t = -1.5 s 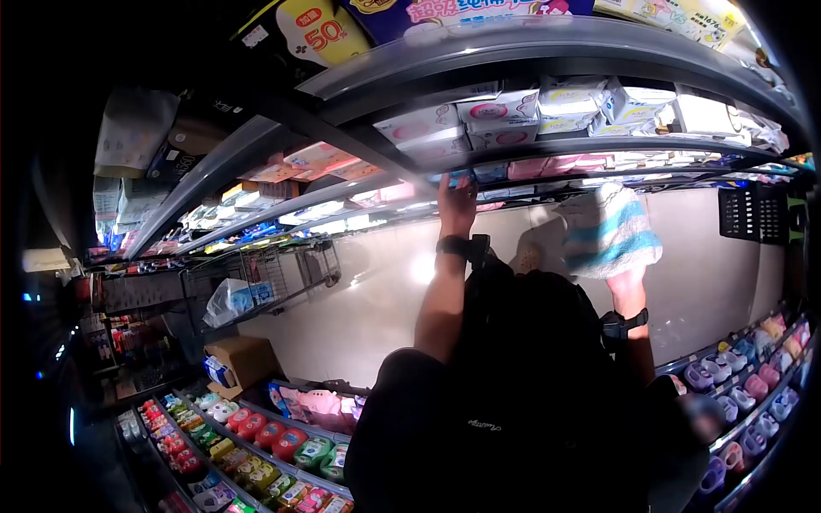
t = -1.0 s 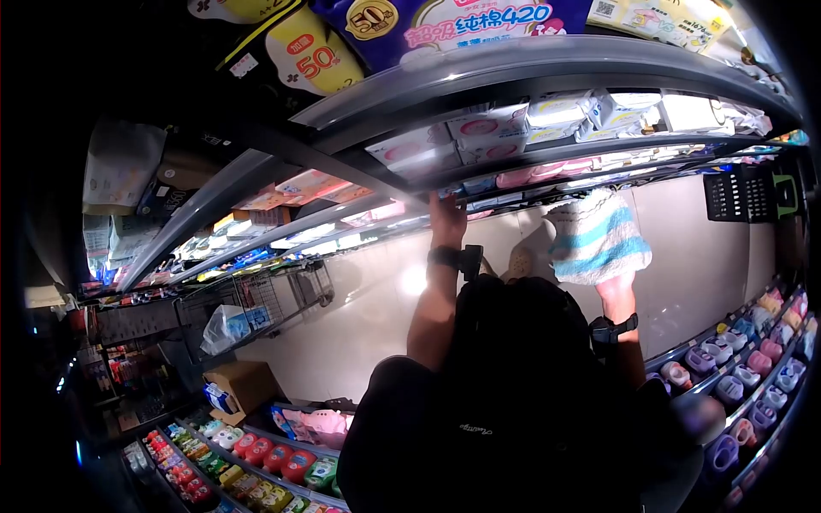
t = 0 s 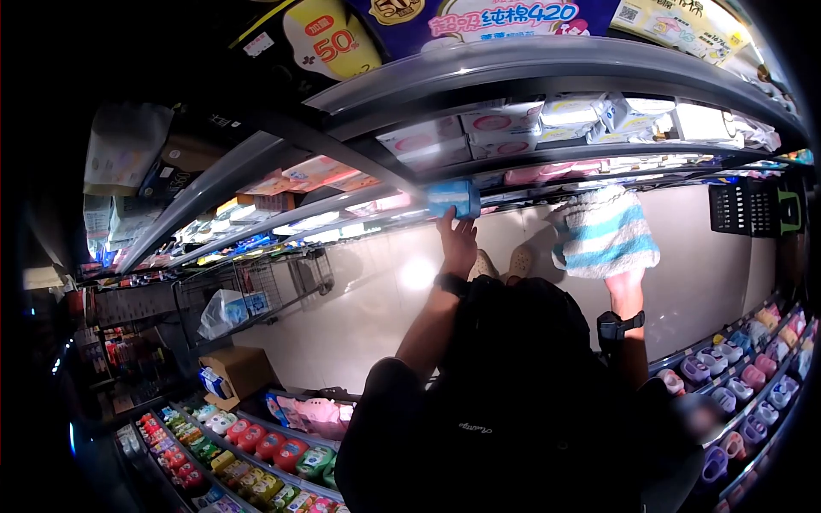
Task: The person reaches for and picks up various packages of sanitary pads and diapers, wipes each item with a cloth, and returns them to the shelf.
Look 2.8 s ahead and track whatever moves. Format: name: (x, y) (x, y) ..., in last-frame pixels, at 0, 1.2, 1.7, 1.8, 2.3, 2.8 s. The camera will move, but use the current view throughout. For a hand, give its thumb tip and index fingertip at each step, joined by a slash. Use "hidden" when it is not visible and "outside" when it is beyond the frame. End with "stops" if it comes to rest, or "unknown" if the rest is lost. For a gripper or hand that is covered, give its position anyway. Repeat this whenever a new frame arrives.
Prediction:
blue and white striped cloth: (604, 233) (491, 259) (548, 226) (536, 245) (498, 267) (532, 253)
blue sanitary pad pack: (453, 199) (462, 209) (478, 264) (478, 259) (471, 222) (508, 205)
left hand: (467, 220)/(453, 207) (486, 256)/(467, 221) (471, 295)/(464, 221) (470, 291)/(465, 218) (488, 255)/(469, 206) (518, 254)/(489, 205)
right hand: (640, 232)/(621, 217) (494, 250)/(492, 206) (503, 252)/(502, 212) (500, 252)/(502, 208) (485, 262)/(501, 209) (552, 222)/(541, 197)

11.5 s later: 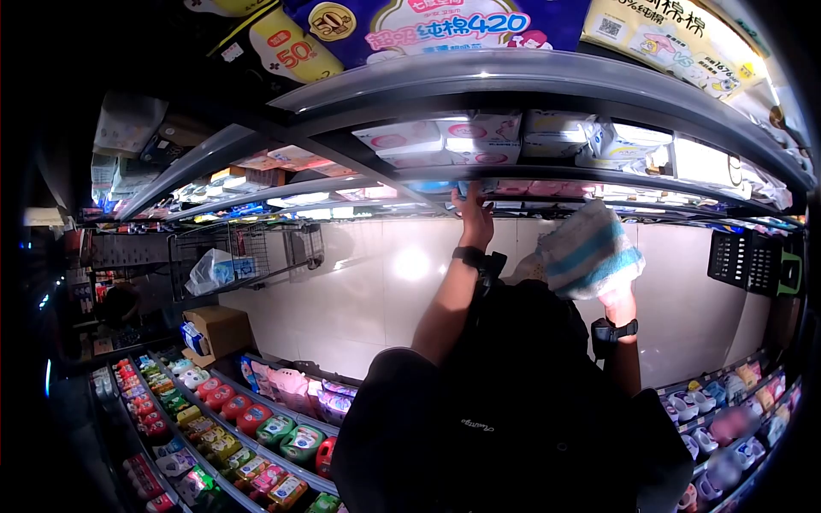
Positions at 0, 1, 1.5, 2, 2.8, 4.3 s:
blue and white striped cloth: hidden hidden hidden hidden (577, 244) (606, 251)
blue sanitary pad pack: (476, 187) (464, 193) (472, 196) (484, 226) (520, 256) (535, 247)
left hand: (474, 185)/(458, 186) (459, 192)/(442, 182) (461, 201)/(460, 201) (461, 228)/(477, 216) (499, 267)/(507, 205) (519, 272)/(505, 228)

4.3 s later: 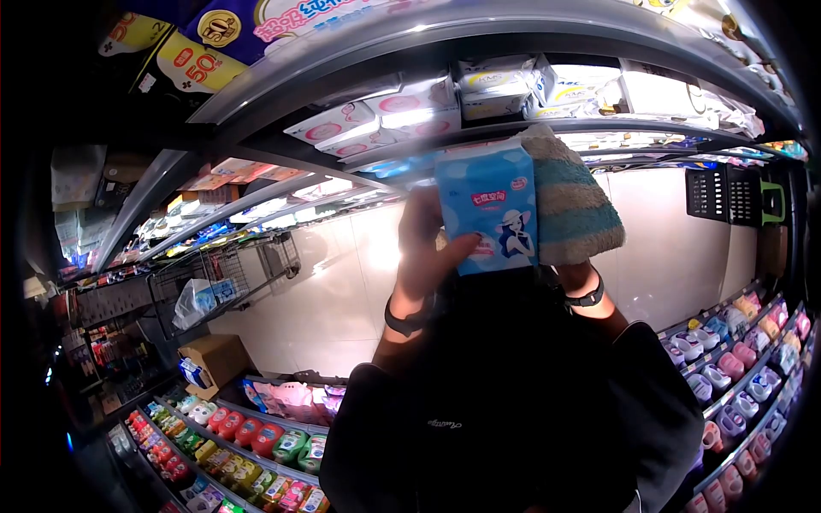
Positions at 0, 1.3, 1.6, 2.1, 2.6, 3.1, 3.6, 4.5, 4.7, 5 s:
blue and white striped cloth: (572, 201) (534, 230) (513, 242) (492, 252) (531, 191) (544, 187) (461, 259) (529, 167) (507, 168) hidden
blue sanitary pad pack: (488, 208) (413, 236) (401, 233) (429, 216) (494, 240) (490, 222) (473, 224) (491, 218) (494, 217) (458, 192)
left hand: (475, 238)/(453, 194) (390, 280)/(362, 217) (387, 267)/(359, 229) (440, 263)/(401, 220) (465, 275)/(440, 224) (471, 249)/(459, 192) (460, 247)/(458, 198) (469, 251)/(437, 189) (471, 247)/(444, 188) (456, 225)/(436, 182)
right hand: (552, 217)/(543, 186) (530, 342)/(525, 346) (528, 336)/(523, 338) (460, 261)/(457, 256) (476, 229)/(470, 216) (502, 217)/(495, 191) (486, 245)/(459, 219) (480, 222)/(490, 174) (498, 212)/(489, 182) unknown

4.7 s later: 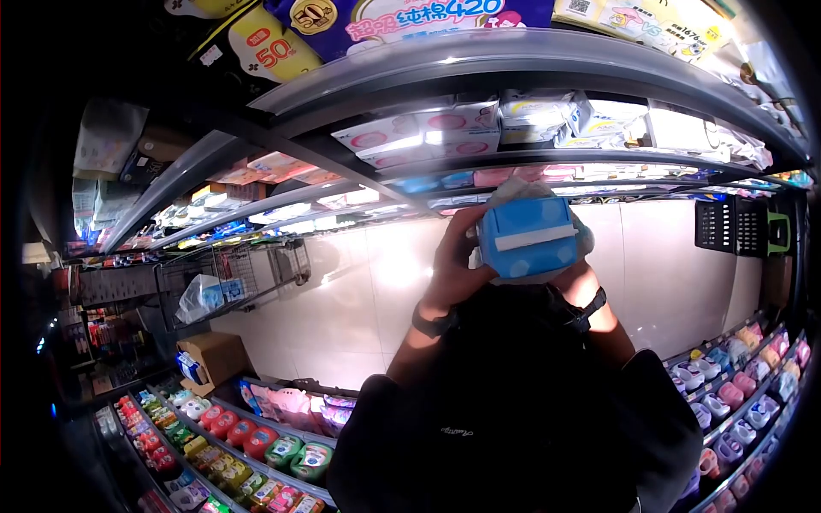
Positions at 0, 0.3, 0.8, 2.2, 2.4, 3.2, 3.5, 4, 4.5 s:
blue sanitary pad pack: (529, 237) (493, 211) (458, 200) (459, 187) (458, 188) (454, 183) stops
left hand: (504, 264)/(484, 207) (488, 243)/(472, 200) (454, 216)/(441, 197) (455, 198)/(443, 189) (460, 202)/(455, 192) (453, 187)/(433, 182) (455, 187)/(434, 181) (452, 181)/(436, 175) (453, 184)/(442, 175)

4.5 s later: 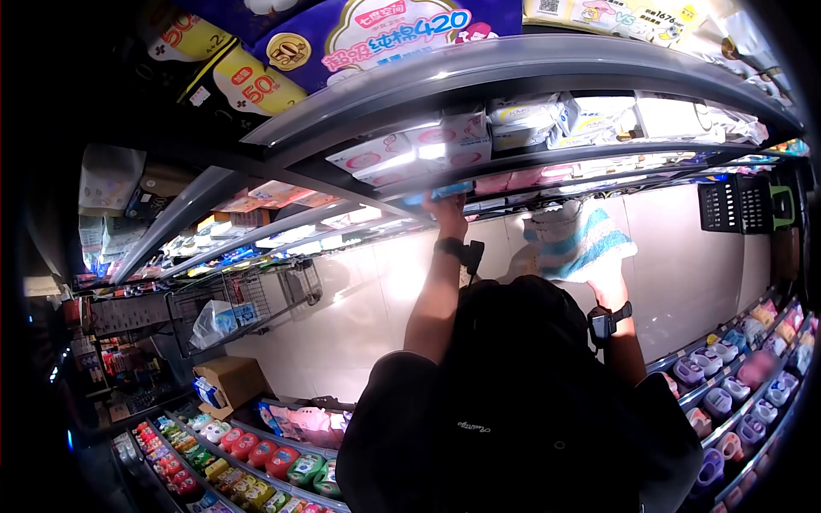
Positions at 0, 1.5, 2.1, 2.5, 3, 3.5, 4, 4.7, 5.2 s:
left hand: (453, 194)/(441, 186) (446, 186)/(427, 188) (441, 172)/(431, 181) (461, 181)/(439, 173) (448, 182)/(439, 187) (483, 178)/(481, 180) (482, 172)/(481, 177) (477, 173)/(477, 176) (484, 182)/(484, 180)

